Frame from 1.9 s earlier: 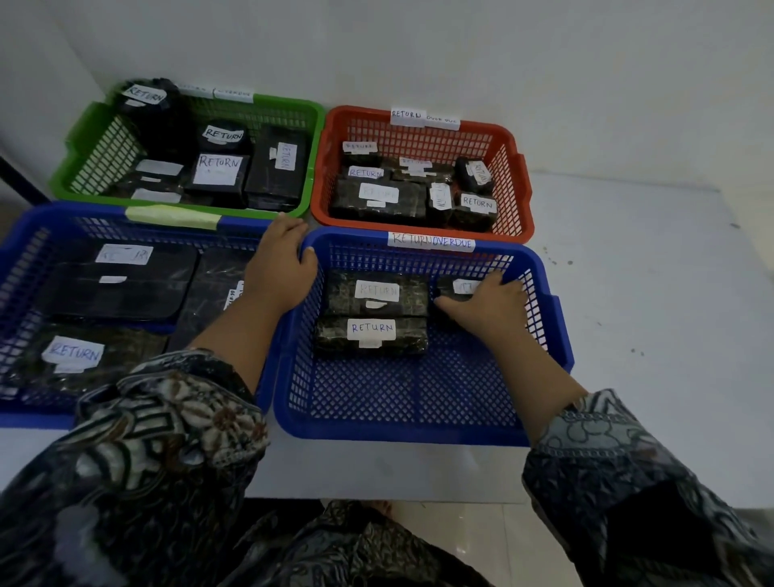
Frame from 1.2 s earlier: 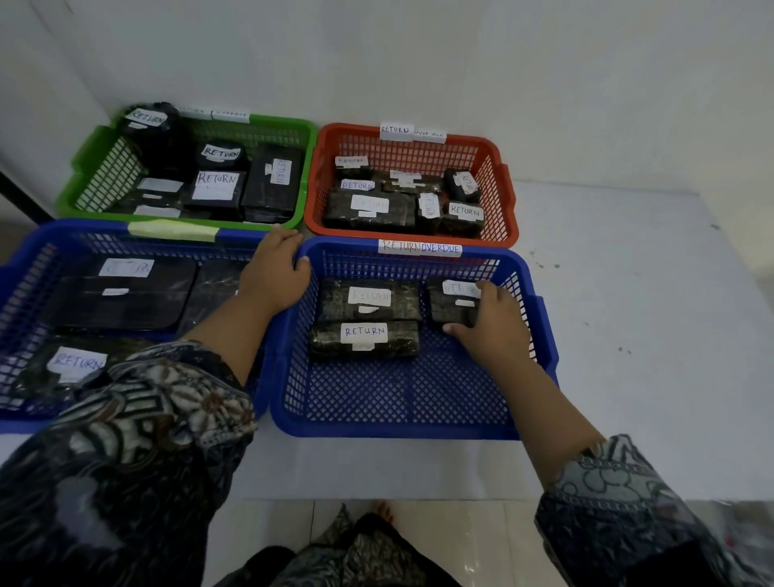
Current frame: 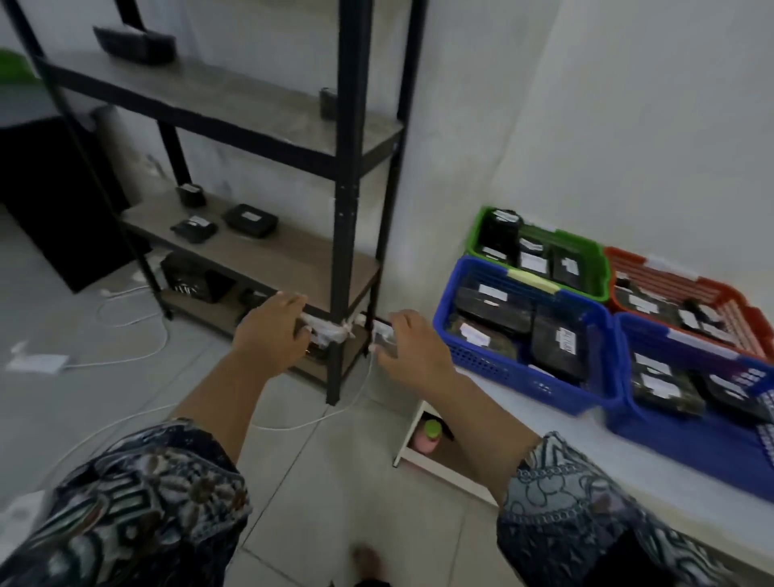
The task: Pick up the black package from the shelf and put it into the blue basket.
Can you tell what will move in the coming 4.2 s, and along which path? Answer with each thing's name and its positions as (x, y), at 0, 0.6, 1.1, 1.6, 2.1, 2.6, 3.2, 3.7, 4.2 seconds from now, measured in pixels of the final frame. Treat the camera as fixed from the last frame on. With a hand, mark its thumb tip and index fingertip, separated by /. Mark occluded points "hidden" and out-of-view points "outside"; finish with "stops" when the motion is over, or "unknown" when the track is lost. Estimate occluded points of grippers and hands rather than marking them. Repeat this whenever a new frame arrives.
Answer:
small soft black pouch package: (195, 229) (195, 229) (195, 229) (195, 229) (198, 228) (195, 220) (214, 219) (320, 323) (502, 407)
left hand: (306, 323)/(303, 291) (181, 248)/(181, 229) (128, 200)/(137, 191) (148, 215)/(159, 208) (163, 240)/(174, 233) (126, 230)/(142, 217) (140, 221)/(164, 205) (267, 273)/(290, 256) (431, 324)/(457, 306)
right hand: (373, 342)/(387, 315) (247, 262)/(265, 249) (174, 216)/(197, 207) (177, 219)/(199, 210) (189, 236)/(213, 217) (179, 226)/(210, 209) (191, 231)/(236, 212) (289, 335)/(353, 321) (471, 421)/(554, 408)

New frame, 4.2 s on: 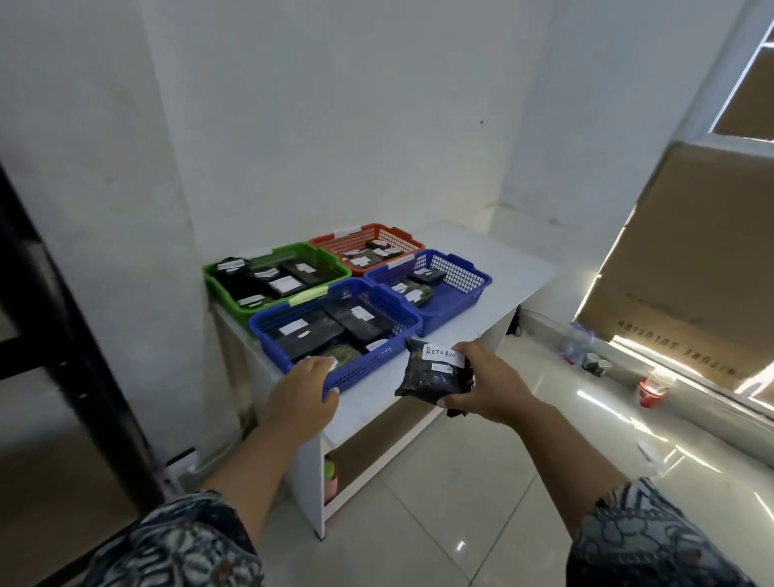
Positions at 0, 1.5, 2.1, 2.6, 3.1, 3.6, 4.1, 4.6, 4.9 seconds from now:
small soft black pouch package: (435, 373) (445, 289) stops
left hand: (334, 382)/(331, 353) (383, 289)/(365, 280) (383, 290)/(363, 279) (373, 297)/(354, 287) (276, 407)/(244, 397) outside outside outside outside
right hand: (438, 398)/(451, 344) (455, 294)/(439, 276) (456, 289)/(442, 276) (445, 280)/(442, 281) (364, 362)/(354, 360) (237, 500)/(210, 497) (52, 571)/(29, 566) outside outside

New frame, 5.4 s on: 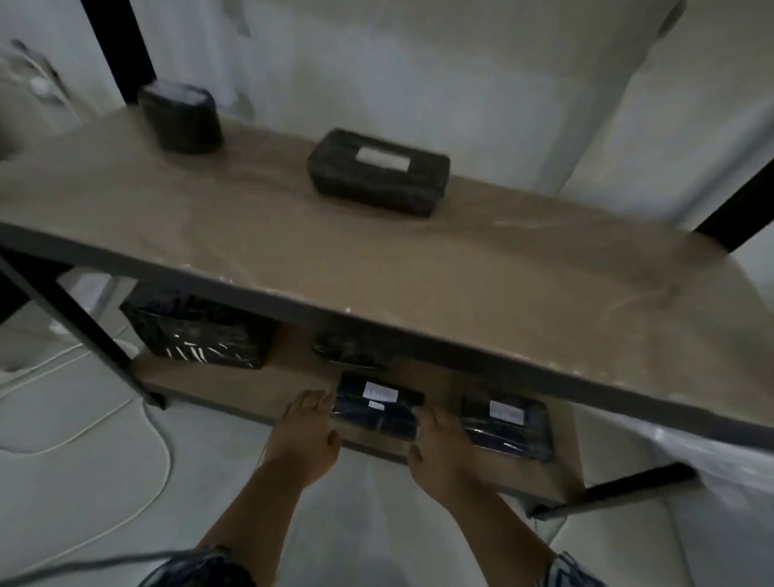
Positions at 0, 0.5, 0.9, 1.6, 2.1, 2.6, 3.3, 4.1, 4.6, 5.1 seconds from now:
rectangular glossy black package: (377, 405) (375, 404) (374, 401) (418, 481) hidden hidden hidden hidden hidden hidden
left hand: (336, 422)/(331, 382) (325, 421)/(325, 401) (324, 418)/(321, 396) (311, 474)/(302, 405) unknown
right hand: (407, 440)/(411, 401) (385, 437)/(404, 380) (386, 433)/(406, 377) (431, 566)/(477, 448) unknown

